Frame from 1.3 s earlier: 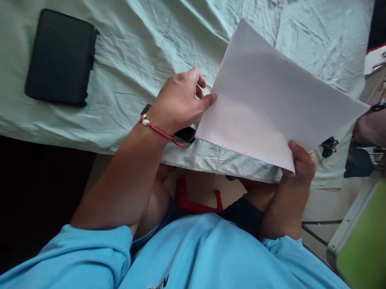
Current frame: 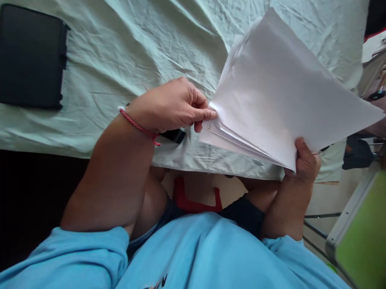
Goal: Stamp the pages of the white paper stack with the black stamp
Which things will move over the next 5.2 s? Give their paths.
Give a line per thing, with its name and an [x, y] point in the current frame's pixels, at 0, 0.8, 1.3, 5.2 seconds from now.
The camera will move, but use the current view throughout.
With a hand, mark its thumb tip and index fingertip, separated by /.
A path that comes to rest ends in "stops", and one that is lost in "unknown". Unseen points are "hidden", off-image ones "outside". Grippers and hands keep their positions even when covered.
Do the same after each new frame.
white paper stack: [280, 100] [285, 97] [287, 98] [262, 110]
left hand: [213, 116]/[199, 128] [214, 128]/[202, 134] [215, 135]/[205, 136] [212, 103]/[212, 97]
right hand: [300, 137]/[303, 133] [302, 138]/[306, 134] [305, 138]/[308, 134] [281, 144]/[286, 141]

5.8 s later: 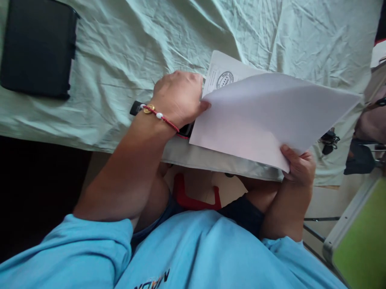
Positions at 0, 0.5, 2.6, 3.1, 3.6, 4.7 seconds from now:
white paper stack: [268, 115] [268, 110] [287, 94] [287, 100] [290, 92] [290, 96]
left hand: [209, 106]/[200, 97] [207, 94]/[197, 96] [227, 105]/[224, 109] [237, 111]/[216, 114] [229, 114]/[211, 124] [229, 100]/[214, 108]
right hand: [282, 144]/[284, 142] [281, 141]/[285, 138] [304, 139]/[307, 135] [305, 137]/[304, 134] [308, 137]/[307, 135] [308, 139]/[308, 135]

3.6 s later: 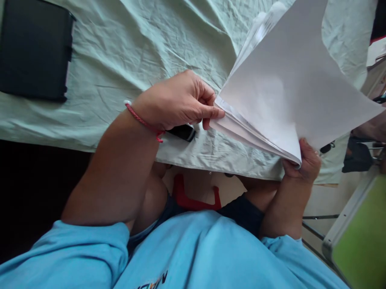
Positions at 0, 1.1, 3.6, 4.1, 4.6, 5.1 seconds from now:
white paper stack: [286, 92] [287, 96] [290, 108] [272, 158] [282, 107] [286, 95]
left hand: [227, 115]/[208, 125] [227, 101]/[212, 109] [246, 114]/[234, 111] [227, 120]/[230, 126] [228, 115]/[229, 118] [236, 118]/[235, 123]
right hand: [306, 137]/[305, 134] [305, 138]/[306, 134] [292, 150]/[307, 143] unknown

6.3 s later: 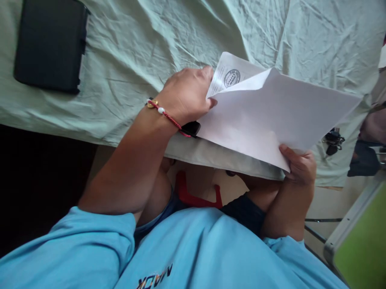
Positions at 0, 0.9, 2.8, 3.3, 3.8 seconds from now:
white paper stack: [271, 112] [273, 110] hidden [280, 121] hidden
left hand: [210, 101]/[213, 84] [223, 98]/[215, 88] [211, 71]/[190, 24] [211, 72]/[182, 35] [218, 70]/[190, 43]

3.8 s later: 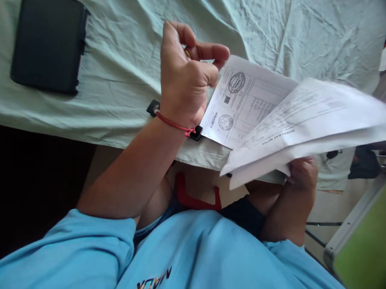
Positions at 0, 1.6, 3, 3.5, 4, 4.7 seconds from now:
white paper stack: hidden [304, 109] [269, 85] [289, 97] [285, 99] [289, 99]
left hand: [219, 73]/[191, 46] [263, 123]/[292, 94] [220, 70]/[218, 75] [235, 92]/[225, 104] [225, 111]/[222, 115] [225, 117]/[224, 119]

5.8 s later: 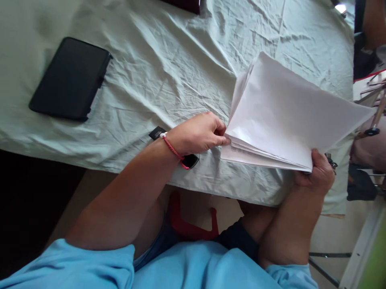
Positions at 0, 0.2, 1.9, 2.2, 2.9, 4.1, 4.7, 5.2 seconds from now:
white paper stack: [286, 116] [290, 116] [281, 150] [281, 161] [285, 124] [261, 139] [264, 134] [264, 133]
black stamp: [189, 161] [189, 161] [189, 161] [189, 161] [189, 161] [186, 156] [182, 151] hidden
left hand: [227, 143]/[218, 147] [231, 145]/[229, 141] [240, 136]/[241, 128] [227, 137]/[234, 139] [239, 120]/[226, 134] [187, 162]/[192, 152] [207, 144]/[198, 141] [217, 135]/[208, 138]

